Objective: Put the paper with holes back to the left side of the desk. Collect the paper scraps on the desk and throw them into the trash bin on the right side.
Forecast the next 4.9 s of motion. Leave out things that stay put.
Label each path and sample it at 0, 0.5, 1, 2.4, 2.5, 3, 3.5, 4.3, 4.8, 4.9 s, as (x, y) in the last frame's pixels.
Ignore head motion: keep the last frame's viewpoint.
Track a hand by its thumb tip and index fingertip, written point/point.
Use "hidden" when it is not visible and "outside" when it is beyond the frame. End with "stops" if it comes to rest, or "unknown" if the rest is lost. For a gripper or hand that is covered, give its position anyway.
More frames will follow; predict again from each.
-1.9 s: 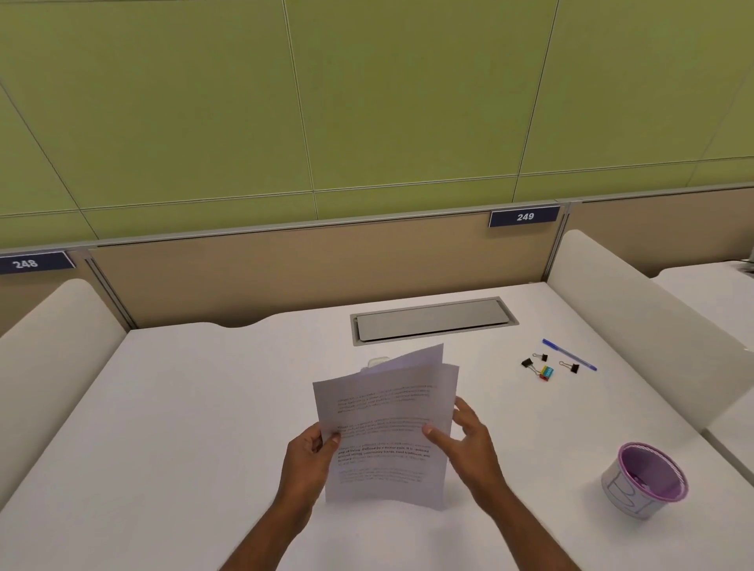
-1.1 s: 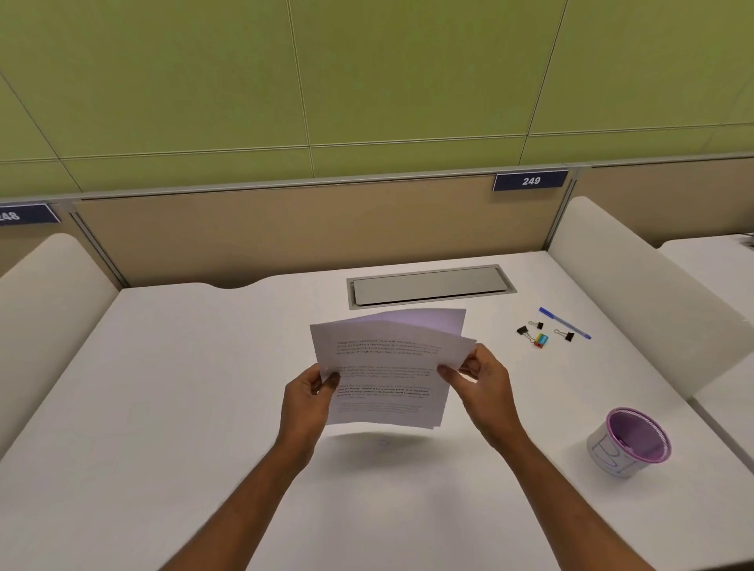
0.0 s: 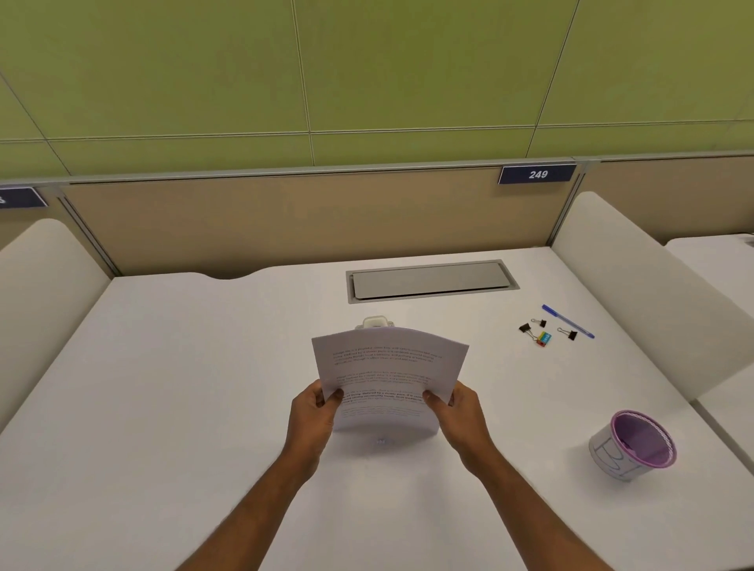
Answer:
printed paper sheets: (388, 380) (383, 354) (278, 357) (104, 429) (103, 429) (106, 424) stops
small paper scraps: hidden hidden hidden hidden hidden (377, 442) (377, 442) (367, 444) (368, 448) (363, 450)
left hand: (341, 392)/(345, 378) (334, 372)/(342, 361) (217, 371)/(219, 366) (43, 435)/(39, 430) (44, 436)/(34, 433) (87, 434)/(72, 420) (264, 448)/(267, 423) (339, 460)/(347, 426) (330, 459)/(335, 426) (332, 462)/(336, 427)
right hand: (429, 393)/(422, 379) (431, 378)/(423, 370) (321, 375)/(314, 378) (136, 421)/(145, 404) (136, 421)/(145, 407) (165, 417)/(178, 396) (387, 456)/(401, 434) (360, 471)/(375, 428) (349, 446)/(384, 406) (370, 437)/(400, 406)

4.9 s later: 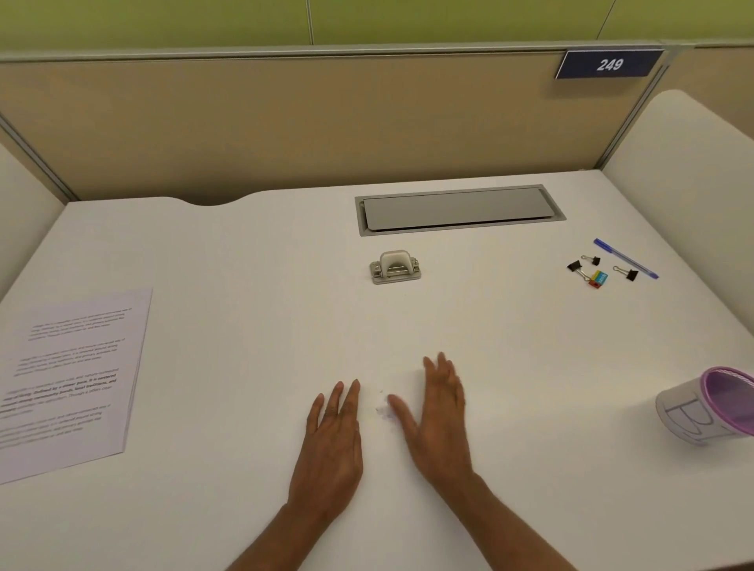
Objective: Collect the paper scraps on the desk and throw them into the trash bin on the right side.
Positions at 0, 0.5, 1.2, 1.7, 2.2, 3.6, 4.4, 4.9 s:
small paper scraps: (386, 410) (393, 410) (393, 412) (385, 411) hidden (475, 391) outside outside
left hand: (350, 425)/(355, 383) (368, 423)/(387, 384) (354, 435)/(365, 386) (352, 431)/(357, 385) (359, 430)/(360, 390) (382, 424)/(385, 379) (569, 418)/(558, 380) (576, 422)/(549, 391)
right hand: (397, 396)/(431, 359) (404, 379)/(431, 347) (422, 414)/(417, 392) (378, 422)/(380, 397) (394, 421)/(384, 417) (476, 398)/(470, 382) outside (753, 406)/(723, 394)

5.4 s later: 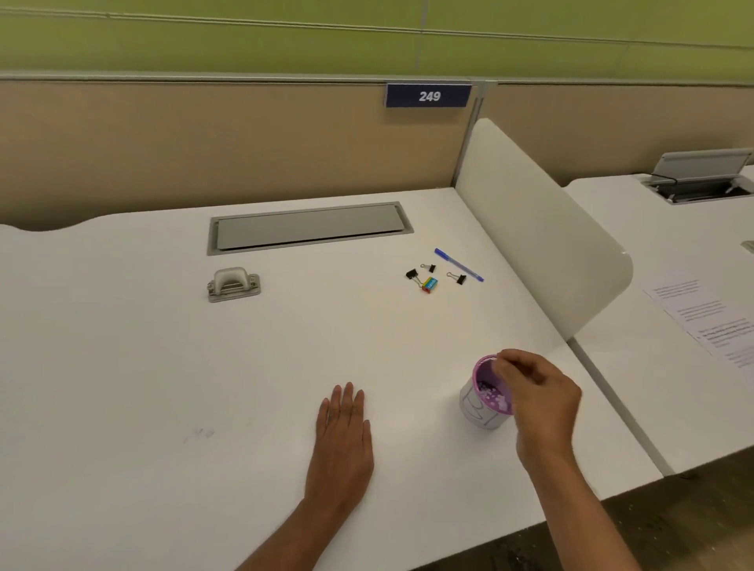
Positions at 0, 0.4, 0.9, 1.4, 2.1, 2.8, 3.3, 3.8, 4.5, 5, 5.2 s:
pinch of paper scraps: (201, 433) (201, 433) (201, 433) (201, 433) (197, 428) hidden hidden (281, 393) (508, 362) (498, 370) hidden
left hand: (364, 425)/(361, 394) (188, 483)/(173, 445) (183, 465)/(176, 428) (160, 480)/(155, 438) (153, 467)/(141, 432) (157, 464)/(143, 429) (157, 465)/(144, 428) (212, 449)/(203, 412) (356, 419)/(345, 386) stops
right hand: (500, 367)/(502, 357) (301, 441)/(294, 425) (212, 425)/(196, 418) (204, 435)/(191, 420) (183, 442)/(185, 416) (207, 462)/(190, 450) (206, 450)/(194, 448) (269, 406)/(275, 392) (510, 373)/(514, 358) (513, 374)/(499, 363) (505, 374)/(495, 366)

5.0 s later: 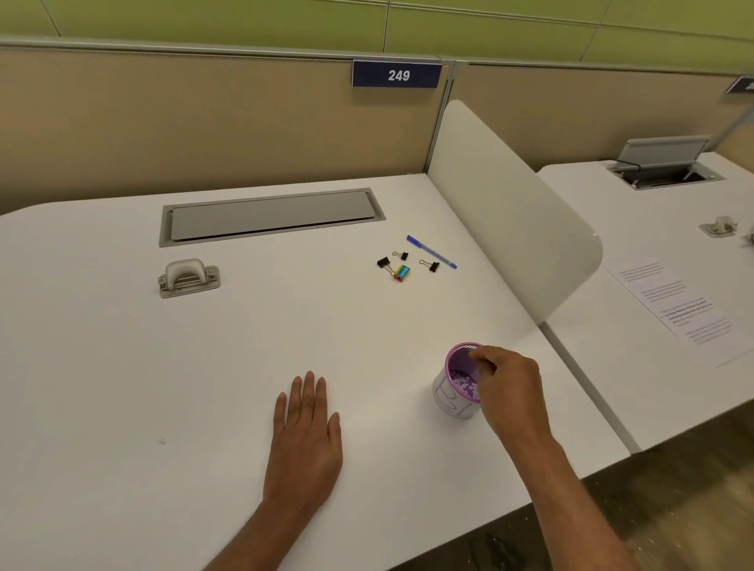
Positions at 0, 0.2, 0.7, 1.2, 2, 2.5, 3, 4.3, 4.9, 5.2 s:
tiny paper punch dots: hidden hidden hidden hidden hidden hidden hidden (198, 432) (229, 453) (234, 453)
left hand: (328, 417)/(314, 381) (329, 418)/(314, 383) (282, 431)/(271, 389) (106, 508)/(103, 468) (92, 488)/(77, 444) (89, 489)/(93, 448) (135, 475)/(126, 446) (146, 444)/(149, 448) (195, 462)/(196, 465) (224, 479)/(224, 480)
right hand: (489, 362)/(475, 351) (481, 362)/(471, 355) (384, 368)/(389, 356) (175, 451)/(160, 435) (161, 465)/(149, 446) (168, 466)/(147, 460) (199, 427)/(201, 414) (195, 440)/(215, 412) (239, 410)/(238, 432) (241, 405)/(237, 425)

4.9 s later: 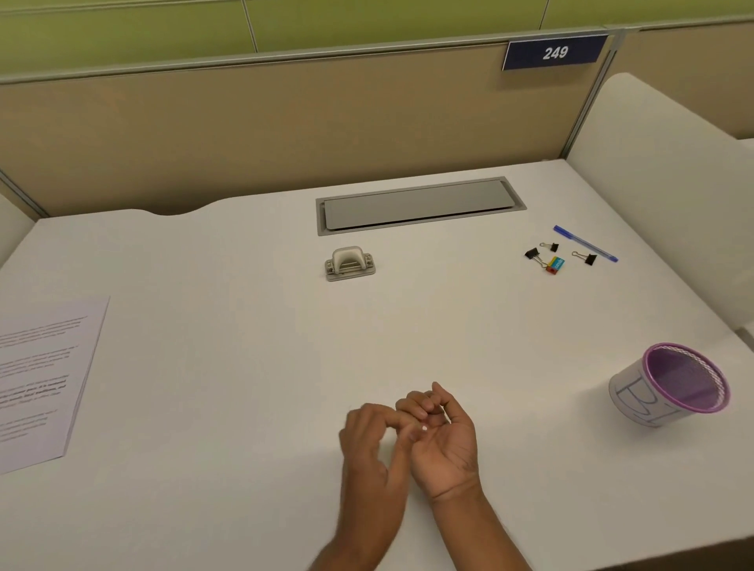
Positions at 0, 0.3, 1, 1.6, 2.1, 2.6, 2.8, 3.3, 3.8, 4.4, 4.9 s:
tiny paper punch dots: (424, 427) (429, 428) (427, 423) (443, 432) (456, 440) (455, 440) (448, 442) (437, 442) (430, 440) (450, 439) (451, 437)
left hand: (413, 430)/(417, 434) (437, 450)/(441, 452) (434, 450)/(433, 413) (428, 453)/(441, 434) (347, 412)/(344, 399) (342, 410)/(351, 417) (336, 410)/(349, 418) (426, 441)/(436, 444) (422, 439)/(426, 443) (354, 408)/(355, 401) (343, 407)/(354, 416)
right hand: (426, 389)/(433, 409) (429, 384)/(433, 402) (430, 383)/(433, 400) (429, 388)/(434, 402) (452, 392)/(460, 404) (449, 391)/(454, 402) (440, 393)/(443, 397) (430, 396)/(419, 389) (422, 392)/(409, 386) (447, 391)/(435, 383) (450, 390)/(438, 382)

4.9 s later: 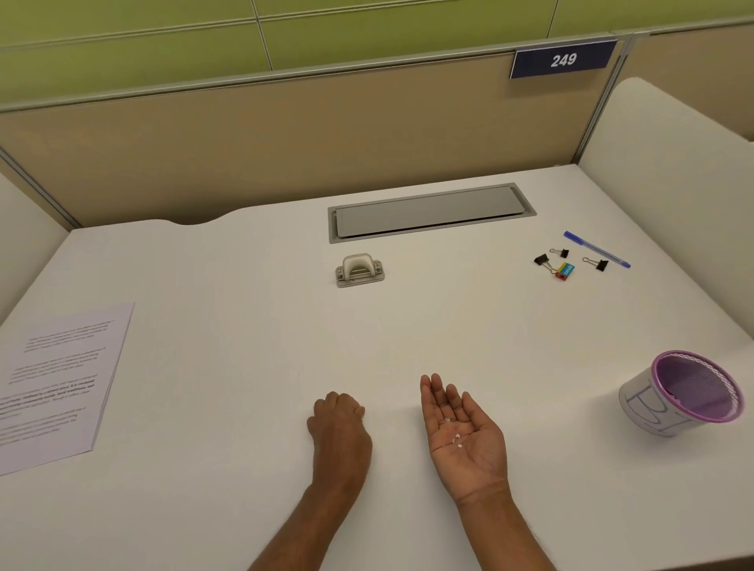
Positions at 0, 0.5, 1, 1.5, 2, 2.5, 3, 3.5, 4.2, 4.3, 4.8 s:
tiny paper punch dots: (457, 441) (464, 449) (464, 443) (463, 441) (480, 452) (546, 444) (703, 424) (676, 396) stops
left hand: (350, 410)/(361, 419) (453, 439)/(465, 439) (356, 426)/(351, 414) (351, 415)/(360, 421) (411, 445)/(427, 450) (576, 443)/(595, 436) (637, 366)/(632, 341) (549, 373)/(532, 347) (547, 382)/(522, 358) stops
right hand: (455, 395)/(443, 386) (455, 402)/(441, 393) (460, 397)/(448, 388) (460, 396)/(449, 389) (479, 408)/(468, 399) (566, 394)/(553, 388) outside/(745, 360) outside/(728, 331) outside/(684, 333) outside/(686, 328) (744, 336)/(685, 336)

